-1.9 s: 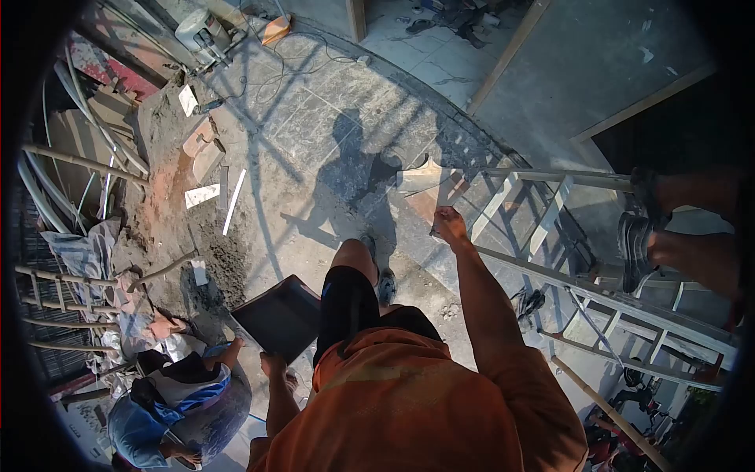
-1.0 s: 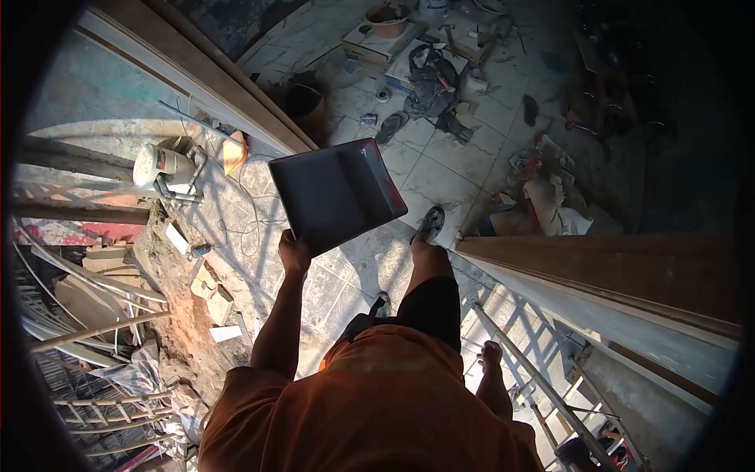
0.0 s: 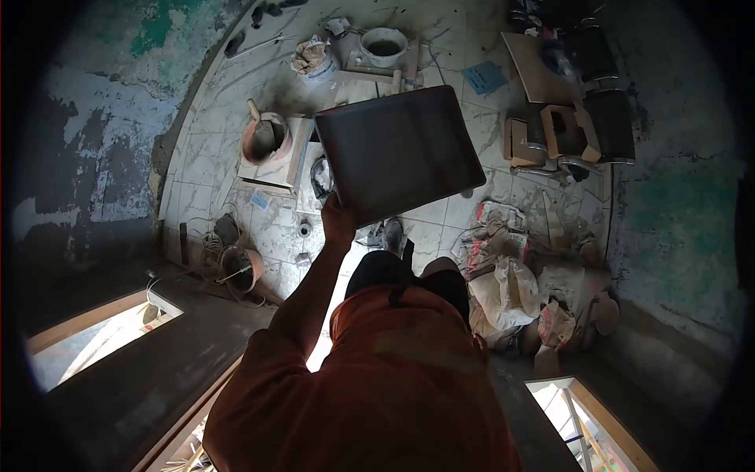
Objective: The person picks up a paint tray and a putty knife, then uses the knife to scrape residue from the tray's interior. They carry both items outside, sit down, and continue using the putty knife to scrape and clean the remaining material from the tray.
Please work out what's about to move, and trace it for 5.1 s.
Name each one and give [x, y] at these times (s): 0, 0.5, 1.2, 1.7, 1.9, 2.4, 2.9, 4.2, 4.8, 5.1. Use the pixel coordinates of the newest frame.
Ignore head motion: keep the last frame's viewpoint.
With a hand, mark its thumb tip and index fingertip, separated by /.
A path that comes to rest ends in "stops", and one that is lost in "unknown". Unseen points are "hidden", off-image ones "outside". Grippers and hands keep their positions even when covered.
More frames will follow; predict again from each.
dark grey and red paint tray: [400, 153] [351, 123] [394, 105] [402, 61] [407, 43] [460, 27] [466, 11] outside outside outside
plaster-crusted putty knife: hidden hidden [325, 31] [325, 31] [325, 31] [325, 31] [324, 36] outside outside outside
left hand: [354, 199]/[350, 198] [330, 156]/[327, 161] [400, 120]/[396, 130] [420, 62]/[426, 73] [432, 30]/[438, 37] [470, 2]/[476, 6] outside outside outside outside
right hand: [475, 334]/[474, 331] [513, 251]/[510, 251] [496, 4]/[496, 7] outside outside [326, 28]/[316, 30] [324, 36]/[320, 38] outside outside outside

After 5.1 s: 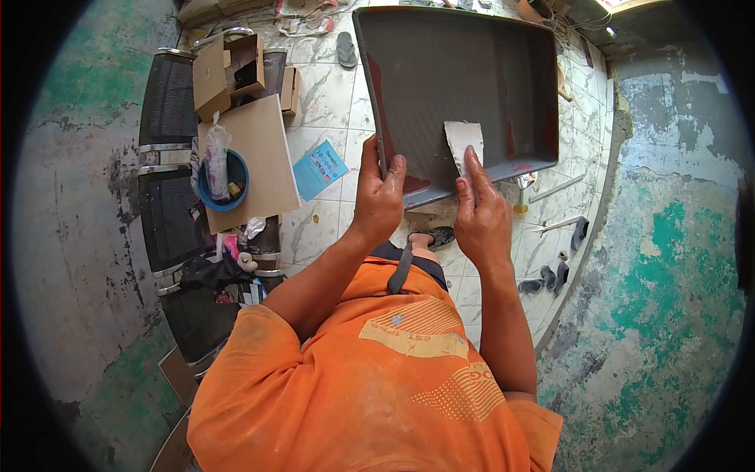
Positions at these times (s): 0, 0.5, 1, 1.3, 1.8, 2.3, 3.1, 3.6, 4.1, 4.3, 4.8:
dark grey and red paint tray: [458, 101] [461, 78] [458, 82] [441, 74] [470, 111] [464, 105] [498, 158] [488, 121] [518, 115] [522, 115] [514, 115]
plaster-crusted putty knife: [466, 156] [462, 155] [458, 148] [453, 161] [450, 140] [450, 171] [466, 190] [492, 205] [496, 156] [493, 157] [506, 151]
left hand: [401, 156]/[397, 136] [402, 141]/[394, 115] [399, 150]/[391, 118] [372, 137]/[366, 108] [392, 166]/[388, 131] [380, 166]/[379, 139] [404, 199]/[406, 168] [397, 176]/[395, 146] [433, 192]/[426, 157] [440, 193]/[431, 155] [455, 189]/[446, 152]
right hand: [463, 181]/[472, 152] [457, 181]/[463, 150] [453, 178]/[460, 143] [456, 195]/[455, 159] [446, 173]/[450, 136] [450, 207]/[450, 170] [466, 223]/[471, 185] [464, 231]/[502, 196] [470, 183]/[491, 176] [471, 186]/[495, 177] [477, 178]/[499, 169]

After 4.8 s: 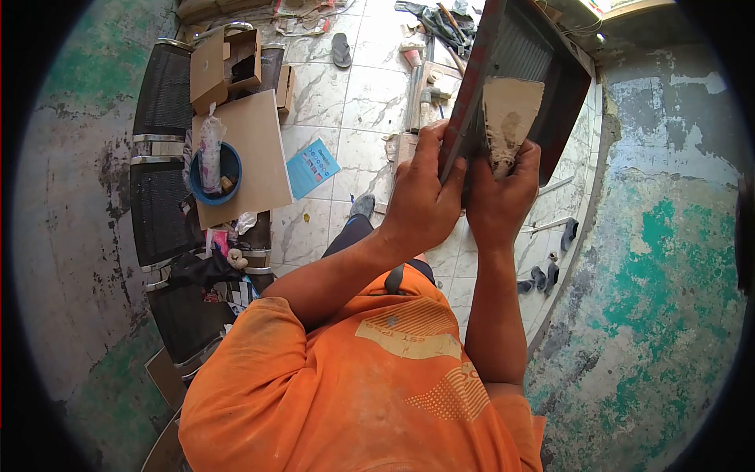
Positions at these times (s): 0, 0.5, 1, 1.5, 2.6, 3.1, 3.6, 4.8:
dark grey and red paint tray: [517, 88] [511, 94] [526, 86] [528, 80] [521, 111] [529, 123] [529, 121] [517, 128]
plaster-crusted putty knife: [508, 125] [527, 132] [503, 121] [500, 104] [482, 121] [513, 141] [527, 145] [529, 164]
left hand: [463, 157]/[453, 123] [459, 153]/[450, 118] [461, 148]/[452, 112] [460, 136]/[450, 101] [456, 145]/[448, 115] [464, 158]/[459, 133] [468, 167]/[465, 140] [458, 174]/[456, 143]
right hand: [481, 150]/[502, 143] [489, 154]/[503, 146] [487, 142]/[509, 127] [483, 130]/[507, 116] [477, 149]/[498, 129] [487, 156]/[497, 151] [501, 153]/[506, 155] [499, 156]/[501, 153]

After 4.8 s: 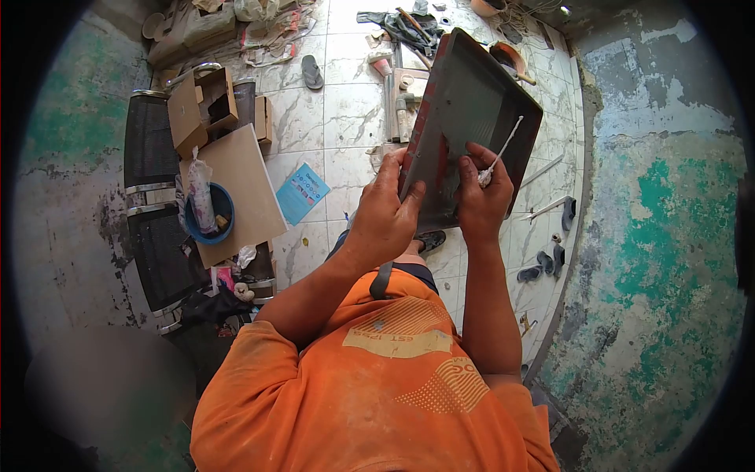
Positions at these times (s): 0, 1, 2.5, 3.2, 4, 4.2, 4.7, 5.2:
dark grey and red paint tray: [473, 127] [475, 121] [484, 133] [486, 139] [480, 149] [483, 151] [487, 154] [487, 160]
plaster-crusted putty knife: [495, 159] [475, 147] [468, 138] [494, 147] [522, 168] [519, 164] [485, 149] [511, 159]
left hand: [421, 185]/[415, 155] [428, 178]/[417, 150] [424, 181]/[414, 154] [429, 185]/[420, 157] [431, 194]/[421, 166] [431, 194]/[421, 166] [432, 206]/[428, 171] [432, 210]/[428, 177]
right hand: [464, 157]/[466, 154] [452, 159]/[460, 155] [454, 152]/[458, 149] [463, 147]/[464, 144] [492, 153]/[489, 154] [488, 154]/[488, 153] [476, 163]/[479, 156] [487, 162]/[489, 170]

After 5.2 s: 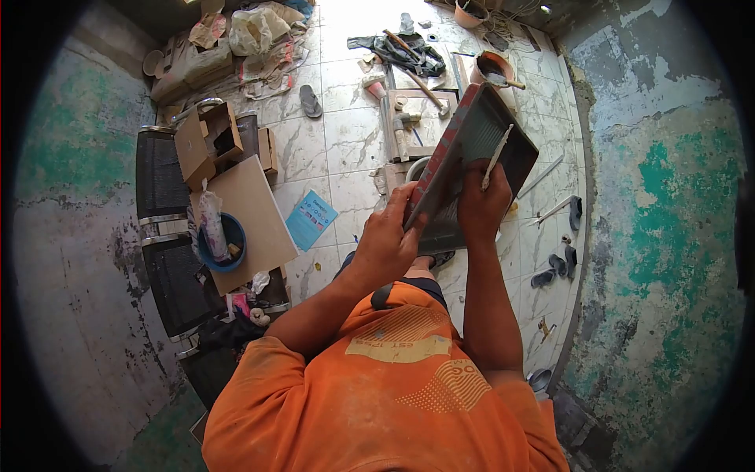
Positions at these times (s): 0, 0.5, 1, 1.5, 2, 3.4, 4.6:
dark grey and red paint tray: [470, 163] [467, 160] [464, 159] [467, 151] [463, 151] [451, 193] [462, 194]
plaster-crusted putty knife: [494, 159] [482, 156] [494, 155] [474, 159] [453, 173] [446, 235] [460, 221]
left hand: [423, 216]/[417, 185] [422, 215]/[417, 182] [415, 209]/[410, 178] [419, 204]/[412, 174] [421, 205]/[412, 176] [414, 193]/[412, 178] [428, 171]/[424, 158]
right hand: [471, 165]/[475, 172] [459, 160]/[464, 161] [474, 159]/[475, 167] [445, 172]/[454, 170] [450, 186]/[453, 178] [453, 220]/[434, 199] [454, 212]/[448, 193]

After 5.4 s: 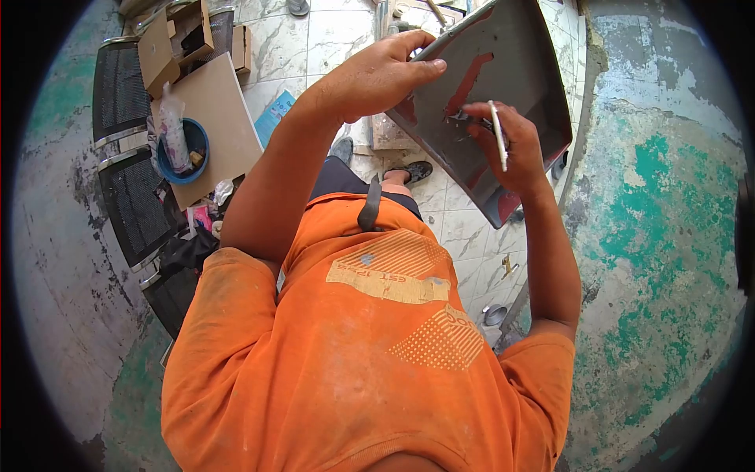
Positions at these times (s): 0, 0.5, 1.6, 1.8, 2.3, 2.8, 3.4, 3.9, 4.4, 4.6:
dark grey and red paint tray: [486, 104] [476, 86] outside outside hidden hidden hidden hidden hidden hidden
plaster-crusted putty knife: [498, 135] [459, 138] [375, 24] outside outside hidden hidden hidden hidden hidden
left hand: [447, 67]/[439, 55] [430, 52]/[424, 45] outside outside unknown
right hand: [473, 138]/[467, 113] [456, 126]/[452, 103] [387, 7]/outside outside outside unknown

